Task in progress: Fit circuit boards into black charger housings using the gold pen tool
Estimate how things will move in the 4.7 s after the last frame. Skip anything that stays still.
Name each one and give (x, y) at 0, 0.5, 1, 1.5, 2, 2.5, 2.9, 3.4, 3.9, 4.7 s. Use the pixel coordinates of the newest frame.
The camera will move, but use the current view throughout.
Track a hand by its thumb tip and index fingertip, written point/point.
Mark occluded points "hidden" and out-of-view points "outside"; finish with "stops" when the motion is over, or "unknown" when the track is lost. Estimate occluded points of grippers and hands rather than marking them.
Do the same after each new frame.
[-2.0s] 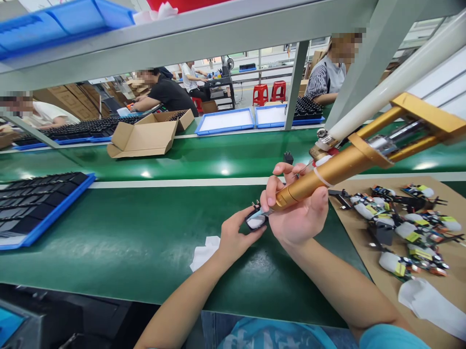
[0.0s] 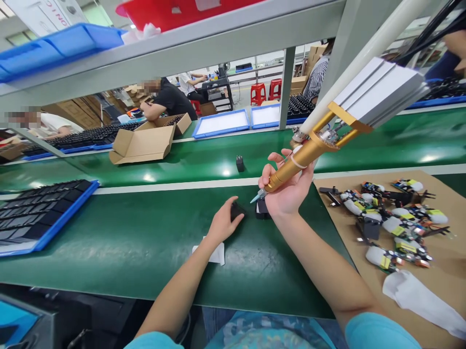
black charger housing with circuit board: (236, 210) (210, 206) (202, 207) (205, 212) (205, 213) (214, 204) (217, 206) stops
black charger housing with circuit board: (240, 164) (240, 164) (240, 164) (240, 164) (240, 164) (240, 164) (240, 164) (172, 166) (175, 178) (236, 232)
left hand: (240, 214)/(236, 197) (205, 199)/(213, 186) (196, 204)/(200, 185) (200, 212)/(202, 188) (202, 216)/(203, 188) (224, 208)/(219, 191) (228, 208)/(222, 189) (185, 168)/(172, 163) (191, 188)/(192, 177) (234, 225)/(240, 219)
right hand: (313, 159)/(284, 154) (317, 165)/(285, 161) (292, 165)/(284, 167) (292, 164)/(284, 166) (290, 163)/(283, 166) (290, 164)/(282, 166) (287, 164)/(281, 167) (287, 164)/(282, 165) (287, 161)/(281, 164) (283, 162)/(275, 167)

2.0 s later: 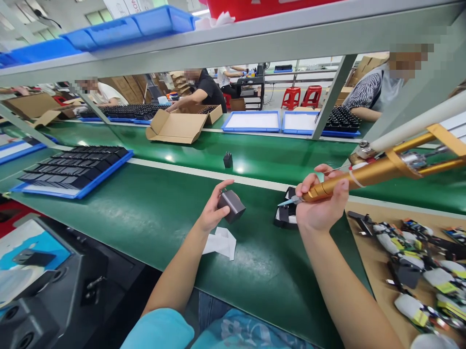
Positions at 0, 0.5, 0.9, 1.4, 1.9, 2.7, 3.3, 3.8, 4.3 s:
gold pen-style glue dispenser: (364, 176) (363, 177) (363, 174) (363, 175) (364, 174) (359, 175) (357, 180) (363, 186) (361, 188)
black charger housing with circuit board: (228, 160) (228, 160) (228, 160) (204, 154) (216, 173) (262, 232) (258, 222) (262, 221) (262, 223)
left hand: (228, 208)/(232, 181) (245, 205)/(244, 187) (247, 205)/(245, 186) (211, 156)/(200, 150) (218, 177)/(219, 167) (251, 224)/(257, 220) (254, 230)/(253, 217) (255, 224)/(256, 209) (257, 225)/(255, 209)
right hand: (344, 178)/(330, 179) (344, 179)/(329, 179) (341, 178)/(328, 180) (338, 178)/(328, 178) (340, 175)/(328, 177) (335, 175)/(321, 178) (331, 181)/(333, 173) (328, 192)/(318, 188) (347, 201)/(326, 179)

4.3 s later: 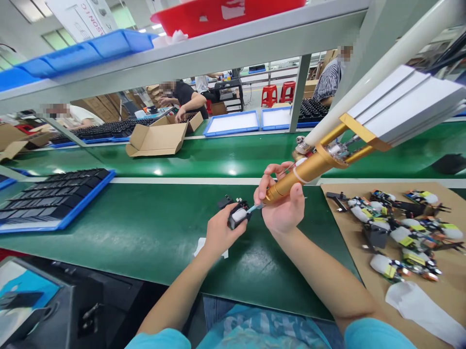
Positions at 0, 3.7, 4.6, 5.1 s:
black charger housing with circuit board: (225, 203) (225, 203) (229, 185) (202, 173)
black charger housing with circuit board: (238, 215) (243, 228) (220, 195) (133, 182)
left hand: (243, 220)/(240, 206) (258, 232)/(258, 221) (223, 187)/(224, 173) (174, 174)/(202, 146)

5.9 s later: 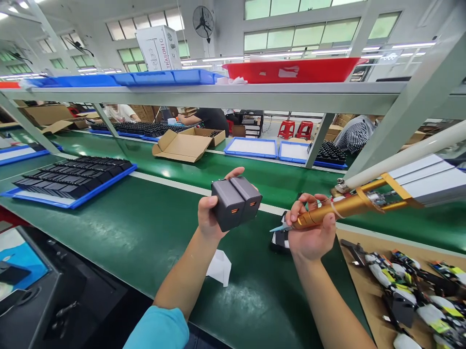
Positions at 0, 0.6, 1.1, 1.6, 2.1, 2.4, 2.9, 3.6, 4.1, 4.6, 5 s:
gold pen-style glue dispenser: (342, 207) (340, 208) (340, 209) (340, 208) (342, 207) (339, 207) (340, 207) (341, 207) (329, 201) (329, 204) (346, 207)
black charger housing with circuit board: (248, 198) (196, 191) (187, 200) stops
black charger housing with circuit board: (228, 204) (190, 191) (181, 196) stops
black charger housing with circuit board: hidden (284, 197) (284, 197) (272, 188) (268, 229) (270, 233) (265, 232) (282, 239) (278, 236) (275, 233) (273, 230)
left hand: (218, 196)/(242, 167) (202, 194)/(193, 180) (226, 193)/(216, 177) (271, 196)/(267, 185) (251, 229)/(255, 220) (252, 230)/(256, 222) (248, 229)/(252, 226) (251, 229)/(249, 227) unknown
right hand: (331, 214)/(317, 199) (330, 213)/(316, 198) (321, 214)/(314, 200) (319, 213)/(313, 198) (316, 211)/(313, 199) (316, 211)/(313, 199) (317, 209)/(315, 198) (315, 209)/(314, 198) (315, 209)/(311, 194) (315, 209)/(313, 196) (327, 215)/(316, 202)

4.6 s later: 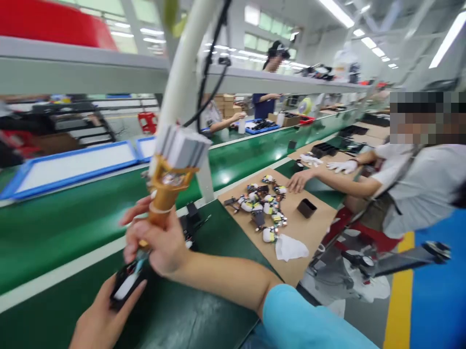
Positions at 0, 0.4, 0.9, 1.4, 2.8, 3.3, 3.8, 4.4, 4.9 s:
gold pen-style glue dispenser: (163, 202) (167, 199) (166, 200) (166, 202) (153, 208) (156, 203) (158, 198) (175, 191) (173, 193)
black charger housing with circuit board: (46, 334) (37, 335) outside (34, 340) hidden hidden hidden (113, 297) outside
right hand: (138, 224)/(145, 202) (150, 221)/(146, 209) (149, 222)/(146, 221) (156, 222)/(144, 210) (128, 229)/(133, 211) unknown

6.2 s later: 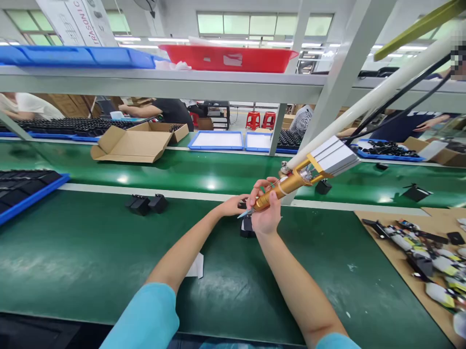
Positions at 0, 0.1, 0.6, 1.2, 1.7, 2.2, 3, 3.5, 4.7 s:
black charger housing with circuit board: hidden (244, 203) (218, 226) (223, 224) (223, 224) (223, 225) (233, 230) (228, 226) (222, 228)
right hand: (272, 191)/(269, 181) (272, 191)/(269, 180) (272, 190)/(269, 181) (271, 191)/(268, 182) (270, 193)/(266, 187) (272, 196)/(264, 188) (273, 204)/(262, 197) (277, 202)/(265, 185) (277, 196)/(269, 183)

